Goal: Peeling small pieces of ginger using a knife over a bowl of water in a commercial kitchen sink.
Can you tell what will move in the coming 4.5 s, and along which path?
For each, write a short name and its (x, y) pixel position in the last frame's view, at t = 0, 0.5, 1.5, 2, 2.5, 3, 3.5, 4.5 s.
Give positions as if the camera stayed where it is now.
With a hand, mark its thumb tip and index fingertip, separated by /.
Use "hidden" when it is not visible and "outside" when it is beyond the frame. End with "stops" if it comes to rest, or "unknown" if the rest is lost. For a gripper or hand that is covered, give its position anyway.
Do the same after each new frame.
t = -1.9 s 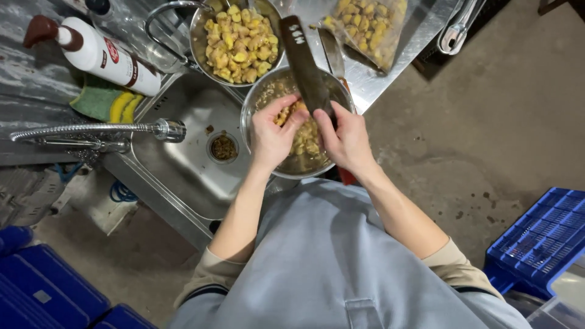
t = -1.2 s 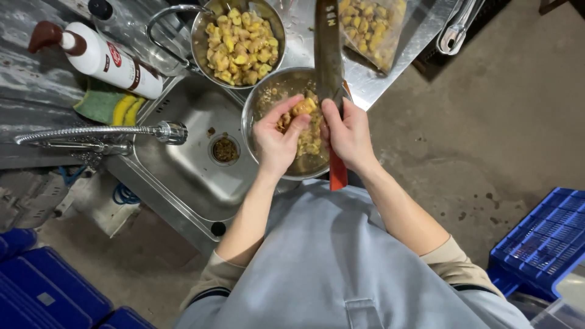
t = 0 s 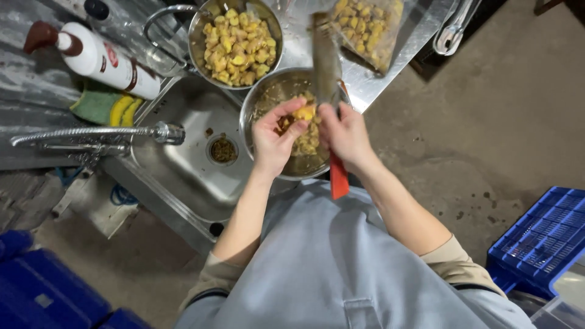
large knife with red handle: (329, 101) (313, 129) (324, 98) (316, 95) (323, 96) (317, 103) (322, 97) (324, 117)
small ginger piece: (303, 112) (286, 123) (298, 115) (296, 107) (301, 105) (298, 110) (298, 107) (282, 106)
left hand: (308, 118)/(300, 100) (296, 131)/(289, 118) (291, 115)/(295, 99) (297, 113)/(291, 98) (297, 114)/(293, 95) (300, 112)/(292, 95) (291, 107)/(292, 92) (271, 105)/(281, 93)
right hand: (324, 103)/(325, 118) (311, 137)/(311, 127) (320, 103)/(320, 117) (314, 112)/(315, 122) (318, 103)/(319, 120) (311, 104)/(316, 119) (317, 99)/(317, 111) (327, 125)/(325, 128)

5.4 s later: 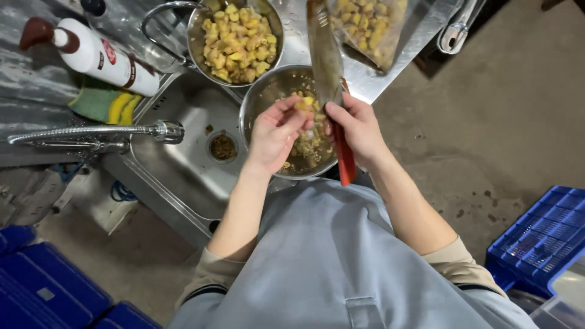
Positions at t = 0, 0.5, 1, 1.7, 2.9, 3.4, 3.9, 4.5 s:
large knife with red handle: (332, 90) (327, 88) (319, 100) (320, 96) (318, 95) (318, 86) (313, 126) (324, 113)
left hand: (304, 112)/(299, 98) (304, 108)/(300, 103) (308, 117)/(297, 104) (300, 112)/(293, 94) (305, 113)/(298, 102) (308, 113)/(297, 99) (251, 76)/(250, 70) (296, 127)/(286, 120)
right hand: (326, 105)/(328, 114) (322, 104)/(324, 118) (322, 110)/(327, 124) (318, 111)/(322, 130) (318, 107)/(319, 123) (320, 103)/(324, 121) (322, 134)/(321, 126) (322, 120)/(323, 125)

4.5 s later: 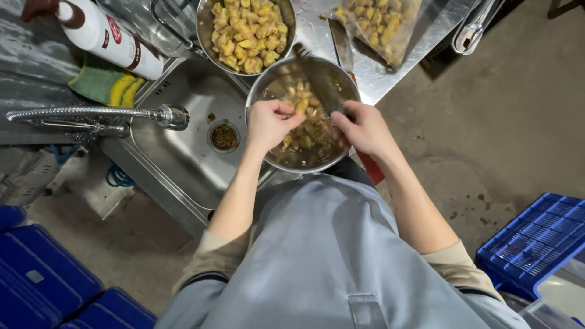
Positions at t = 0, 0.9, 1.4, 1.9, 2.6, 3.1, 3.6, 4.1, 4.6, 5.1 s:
large knife with red handle: (335, 108) (328, 93) (335, 89) (335, 87) (320, 120) (330, 110) (326, 93) (345, 89) (345, 95) (336, 95)
small ginger piece: (294, 110) (306, 102) (313, 108) (310, 103) (306, 100) (294, 120) (307, 107) (317, 108) (308, 100) (314, 100)
left hand: (305, 121)/(294, 113) (303, 102)/(306, 98) (308, 103)/(310, 97) (305, 104)/(303, 96) (297, 107)/(297, 90) (298, 125)/(297, 111) (307, 109)/(308, 100) (315, 114)/(311, 97) (308, 109)/(302, 90) (315, 112)/(300, 91)
right hand: (332, 115)/(332, 120) (325, 104)/(328, 123) (333, 100)/(332, 120) (330, 97)/(329, 124) (313, 122)/(323, 129) (325, 114)/(325, 123) (327, 102)/(330, 119) (335, 98)/(339, 126) (335, 104)/(334, 120) (331, 99)/(331, 120)

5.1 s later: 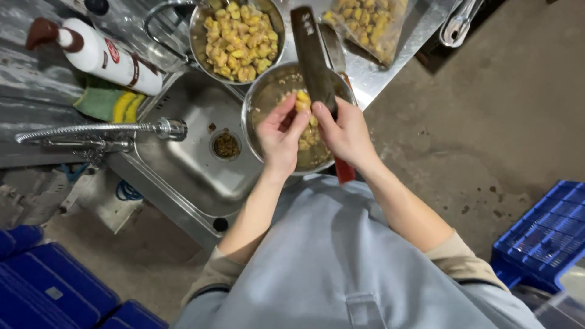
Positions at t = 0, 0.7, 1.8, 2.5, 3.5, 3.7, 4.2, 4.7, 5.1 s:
large knife with red handle: (323, 93) (326, 80) (333, 77) (326, 87) (328, 86) (321, 90) (320, 83) (317, 92) (312, 96)
left hand: (305, 112)/(289, 93) (300, 103)/(290, 101) (307, 109)/(293, 89) (296, 110)/(286, 92) (296, 115)/(287, 100) (307, 122)/(285, 89) (307, 120)/(291, 89) (296, 109)/(280, 85) (304, 116)/(290, 96)
right hand: (318, 98)/(320, 118) (319, 93)/(321, 112) (326, 91)/(328, 115) (321, 97)/(320, 112) (319, 90)/(314, 103) (314, 105)/(317, 120) (311, 95)/(316, 117) (310, 103)/(315, 125) (308, 103)/(313, 123)

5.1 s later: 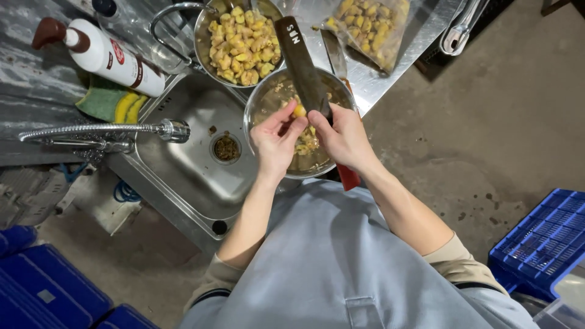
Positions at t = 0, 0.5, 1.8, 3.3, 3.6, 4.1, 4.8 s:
large knife with red handle: (316, 101) (323, 101) (335, 119) (319, 95) (319, 95) (320, 104) (334, 83)
small ginger piece: (299, 111) (308, 122) hidden hidden hidden hidden hidden
left hand: (308, 120)/(295, 100) (311, 128)/(305, 112) (244, 57)/(240, 42) (285, 91)/(296, 92) (293, 93)/(296, 91) (279, 97)/(286, 89) (299, 87)/(312, 108)
right hand: (313, 108)/(317, 127) (316, 106)/(320, 121) (339, 134)/(338, 129) (302, 113)/(313, 93) (314, 100)/(314, 93) (316, 108)/(314, 101) (301, 108)/(330, 71)

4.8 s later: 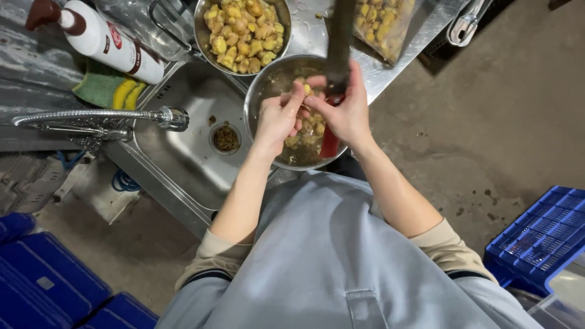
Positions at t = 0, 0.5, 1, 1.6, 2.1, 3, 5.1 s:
large knife with red handle: (337, 73) (337, 76) (338, 71) (329, 78) (332, 76) (328, 88) (315, 121)
left hand: (301, 76)/(314, 98) (287, 84)/(301, 79) (300, 91)/(308, 78) (309, 98)/(306, 81) (311, 103)/(302, 79) (309, 98)/(304, 73) unknown
right hand: (303, 98)/(333, 61) (333, 81)/(328, 92) (333, 82)/(327, 94) (327, 89)/(325, 117) (329, 85)/(332, 113) (324, 94)/(329, 121) (315, 130)/(313, 130)

